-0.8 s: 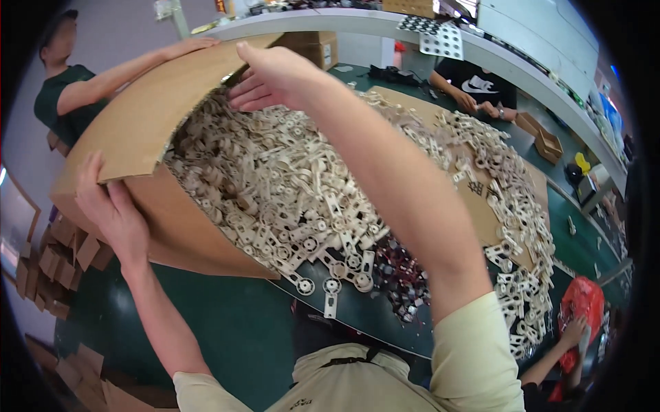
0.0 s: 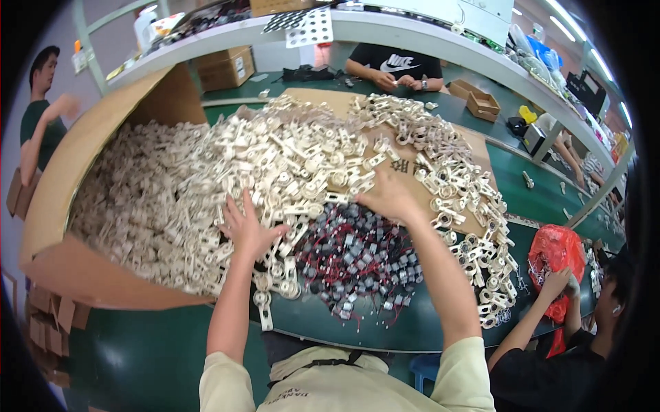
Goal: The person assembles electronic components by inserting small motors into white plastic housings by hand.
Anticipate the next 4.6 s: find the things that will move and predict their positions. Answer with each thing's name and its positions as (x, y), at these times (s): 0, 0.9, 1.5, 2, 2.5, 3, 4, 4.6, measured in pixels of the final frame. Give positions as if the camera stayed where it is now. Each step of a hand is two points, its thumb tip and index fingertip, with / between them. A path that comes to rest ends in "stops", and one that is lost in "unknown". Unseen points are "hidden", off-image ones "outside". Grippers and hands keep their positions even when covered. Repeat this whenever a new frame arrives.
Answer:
pile of white plastic housings: (242, 185) (220, 202) (226, 199) (247, 193) (236, 185) stops
white plastic housing: hidden hidden hidden hidden hidden (292, 206) (350, 239) (341, 226)
small motor with red wires: hidden hidden hidden hidden hidden (402, 234) (360, 256) (358, 250)
left hand: (287, 230)/(243, 191) (271, 233)/(249, 198) (262, 256)/(242, 231) (281, 223)/(273, 202) (300, 188)/(296, 174) (295, 209)/(287, 190) (333, 250)/(345, 233) (338, 250)/(342, 227)
right hand: (358, 199)/(379, 167) (322, 196)/(326, 180) (259, 256)/(253, 232) (426, 216)/(428, 207) (390, 240)/(390, 235) (410, 214)/(400, 221) (355, 248)/(354, 247) (350, 248)/(354, 244)

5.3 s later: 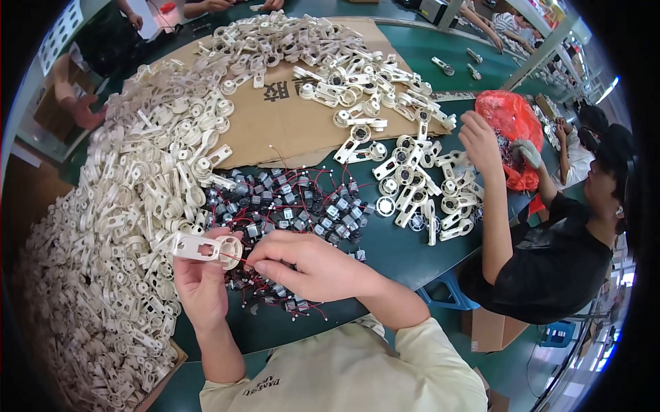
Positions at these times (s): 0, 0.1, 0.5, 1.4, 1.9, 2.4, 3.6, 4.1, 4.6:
white plastic housing: (207, 249) (210, 249) (246, 238) (244, 245) (246, 226) (247, 228) (253, 225) (253, 224) (259, 236)
small motor with red wires: (258, 268) (256, 271) (269, 245) (263, 245) (262, 245) (261, 244) (268, 243) (264, 247) (267, 258)
left hand: (214, 261)/(207, 243) (219, 261)/(208, 238) (258, 255)/(249, 228) (260, 258)/(257, 230) (260, 253)/(257, 232) (264, 253)/(256, 226) (271, 254)/(257, 231) (263, 260)/(251, 233) (272, 263)/(255, 251)
right hand: (261, 270)/(253, 262) (262, 273)/(254, 260) (272, 260)/(267, 238) (272, 252)/(265, 225) (269, 250)/(269, 233) (270, 242)/(268, 229) (266, 244)/(265, 230) (265, 250)/(259, 230) (266, 259)/(267, 243)

